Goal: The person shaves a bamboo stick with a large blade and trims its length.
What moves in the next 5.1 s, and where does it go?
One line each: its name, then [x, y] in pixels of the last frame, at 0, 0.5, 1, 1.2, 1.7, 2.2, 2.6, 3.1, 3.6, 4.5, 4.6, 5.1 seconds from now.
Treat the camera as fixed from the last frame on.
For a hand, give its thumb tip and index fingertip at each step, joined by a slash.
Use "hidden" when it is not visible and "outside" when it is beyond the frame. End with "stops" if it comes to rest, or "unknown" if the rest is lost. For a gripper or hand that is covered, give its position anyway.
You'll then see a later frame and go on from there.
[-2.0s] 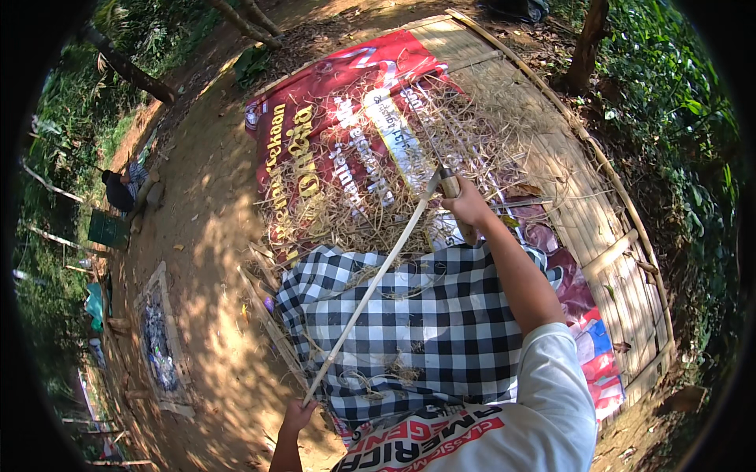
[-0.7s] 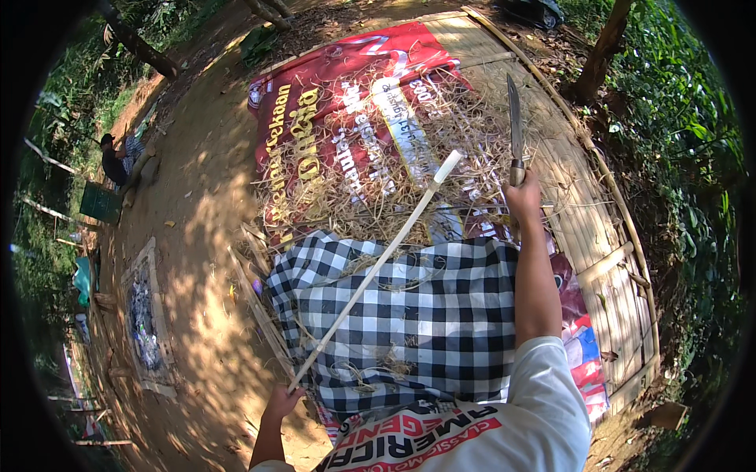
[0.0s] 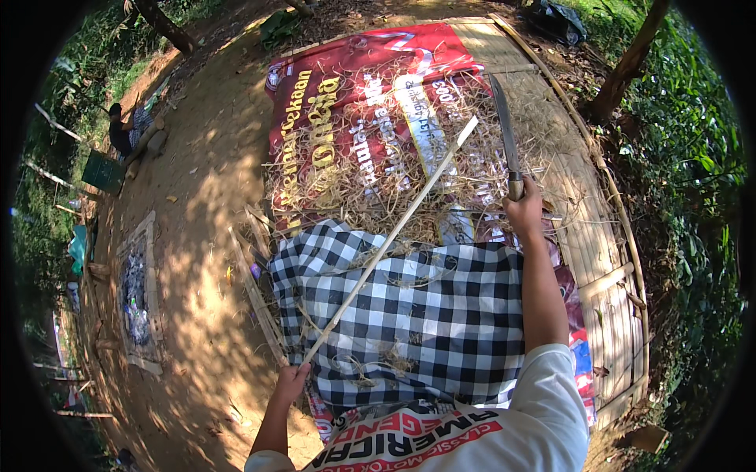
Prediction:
long thin bamboo stick: [385, 245] [372, 241] [370, 253] [373, 253] [385, 255] [375, 262] [394, 249] [385, 254] [400, 243] [387, 238] [388, 235] [382, 241]
large knife with wooden handle: [510, 151] [387, 229] [400, 228] [420, 204] [459, 180] [393, 242] [475, 174] [423, 235] [450, 209] [539, 182] [506, 186] [359, 285]
left hand: [308, 366]/[301, 380] [315, 361]/[311, 373] [315, 362]/[312, 372] [315, 361]/[311, 371] [311, 363]/[308, 370] [312, 364]/[308, 372] [317, 358]/[312, 367] [310, 367]/[305, 377] [317, 363]/[312, 372] [317, 365]/[315, 379] stops
right hand: [509, 197]/[522, 178] [419, 256]/[433, 235] [430, 249]/[441, 228] [446, 229]/[461, 213] [473, 204]/[491, 198] [426, 258]/[442, 237] [491, 204]/[512, 196] [457, 251]/[471, 227] [474, 240]/[493, 222] [532, 227]/[537, 228] [506, 236]/[517, 233] [396, 310]/[407, 288]

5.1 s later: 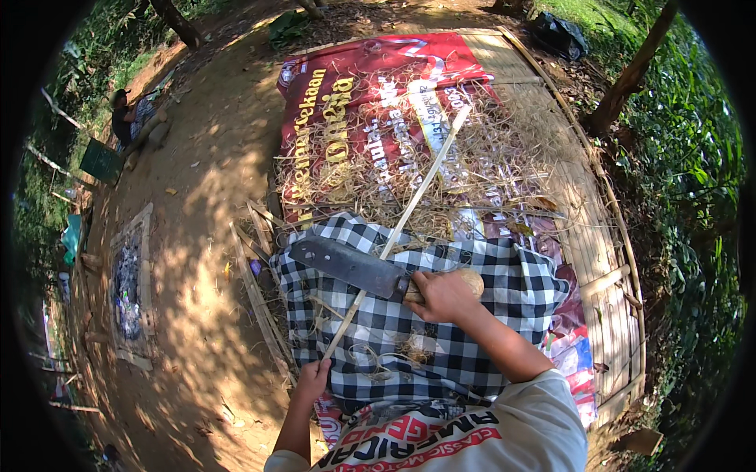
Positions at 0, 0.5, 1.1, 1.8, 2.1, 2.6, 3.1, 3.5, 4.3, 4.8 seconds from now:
long thin bamboo stick: [393, 237] [397, 239] [389, 257] [383, 244] [398, 237] [400, 230] [400, 230] [402, 244] [404, 248] [404, 250]
large knife with wooden handle: [376, 276] [375, 276] [405, 235] [541, 167] [519, 177] [396, 252] [370, 282] [372, 290] [391, 263] [482, 165]
left hand: [328, 360]/[324, 371] [330, 360]/[325, 369] [331, 361]/[324, 371] [328, 375]/[326, 383] [325, 361]/[323, 368] [328, 358]/[326, 364] stops
right hand: [413, 301]/[423, 280] [401, 303]/[421, 281] [425, 262]/[447, 246] [536, 194]/[544, 201] [524, 223]/[531, 221] [424, 293]/[431, 275] [401, 307]/[421, 284] [404, 305]/[421, 281] [419, 284]/[436, 266] [486, 198]/[504, 201]

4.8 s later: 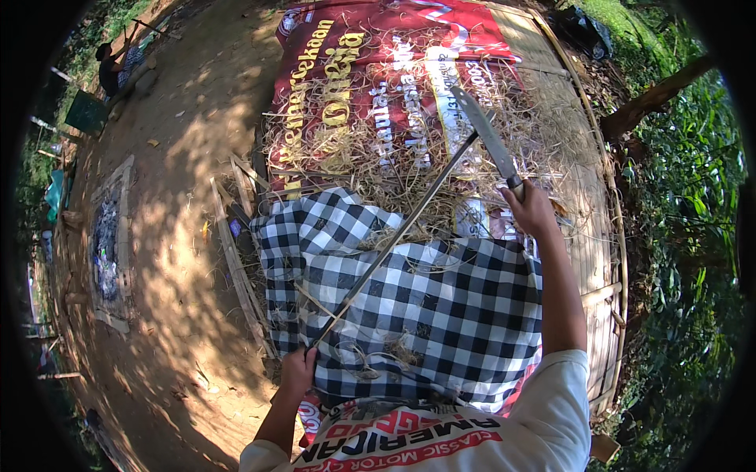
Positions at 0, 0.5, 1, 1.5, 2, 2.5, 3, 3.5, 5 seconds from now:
long thin bamboo stick: [399, 234] [400, 216] [405, 225] [402, 241] [405, 246] [406, 247] [397, 254] [395, 253] [381, 249]
large knife with wooden handle: [501, 157] [523, 184] [540, 217] [446, 241] [473, 229] [467, 234] [436, 258] [428, 257] [384, 319]
left hand: [314, 349]/[310, 355] [314, 347]/[310, 352] [325, 335]/[317, 341] [319, 335]/[313, 338] [321, 335]/[316, 340] [322, 335]/[315, 340] [323, 335]/[314, 342] [324, 335]/[318, 338] [320, 333]/[317, 335]
right hand: [501, 195]/[517, 200] [522, 223]/[533, 230] [524, 277]/[529, 270] [462, 306]/[454, 284] [477, 286]/[483, 271] [470, 293]/[478, 264] [459, 304]/[466, 273] [454, 312]/[457, 285] [413, 368]/[405, 345]

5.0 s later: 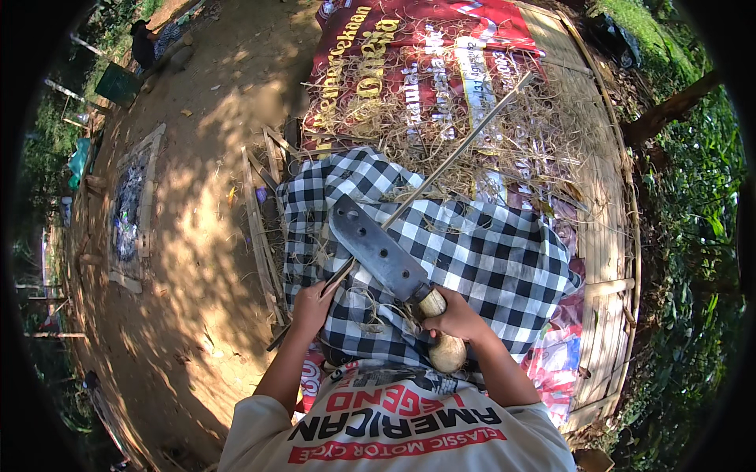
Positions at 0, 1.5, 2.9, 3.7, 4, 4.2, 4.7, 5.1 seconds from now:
long thin bamboo stick: [403, 208] [413, 160] [498, 152] [476, 195] [480, 196] [483, 194] [471, 196] [452, 212]
large knife with wooden handle: [399, 271] [432, 224] [481, 137] [513, 153] [525, 154] [522, 154] [504, 155] [488, 171]
thin bamboo sliver: hidden hidden hidden [260, 166] [153, 108] hidden hidden hidden
left hand: [334, 284]/[330, 287] [359, 228]/[354, 232] [434, 208]/[429, 205] [264, 159]/[268, 159] [197, 106]/[190, 100] [343, 156]/[300, 113] [378, 253]/[360, 259] [350, 272]/[333, 278]
right hand: [422, 325]/[416, 301] [434, 287]/[438, 265] [451, 196]/[467, 179] [471, 196]/[489, 189] [481, 194]/[500, 188] [479, 194]/[498, 188] stops

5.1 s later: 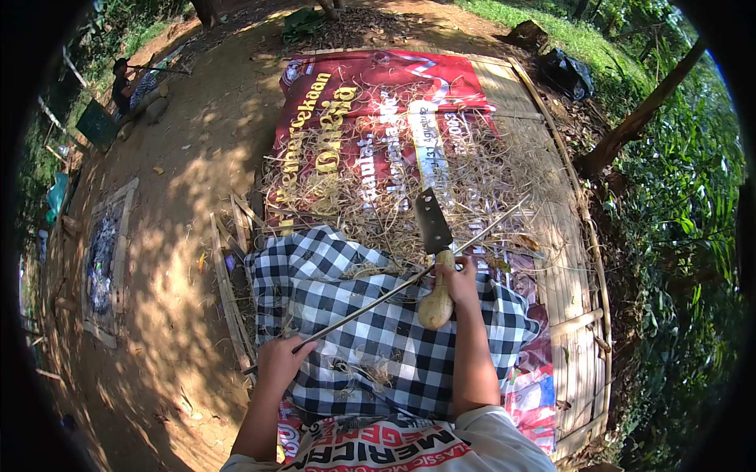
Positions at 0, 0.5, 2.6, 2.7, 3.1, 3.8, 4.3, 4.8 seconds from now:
long thin bamboo stick: [408, 283] [406, 304] [405, 295] [405, 295] [404, 296] [403, 296] [404, 294] [399, 299]
large knife with wooden handle: [438, 242] [435, 227] [416, 231] stops
left hand: [317, 345]/[302, 351] [315, 358]/[300, 364] stops
right hand: [437, 266]/[451, 259] [423, 246]/[436, 240] unknown

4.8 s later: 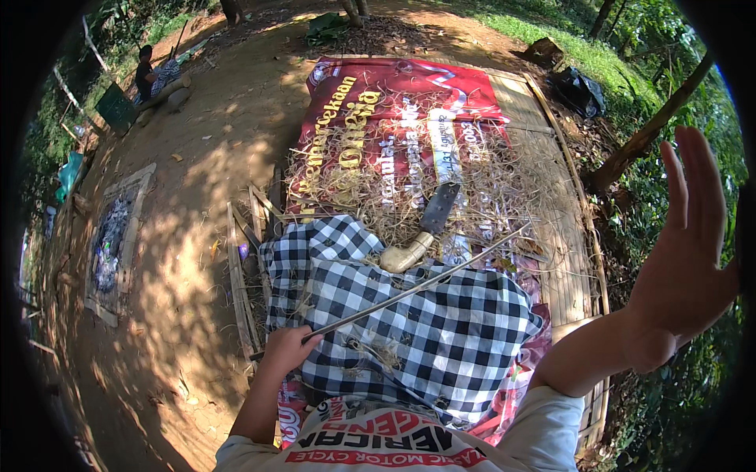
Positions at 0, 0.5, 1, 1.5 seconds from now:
left hand: [320, 339]/[307, 341] [347, 330]/[334, 310] outside/[429, 469] outside
right hand: [628, 347]/[707, 191] [454, 313]/[471, 287] [450, 312]/[464, 289] [450, 313]/[462, 291]

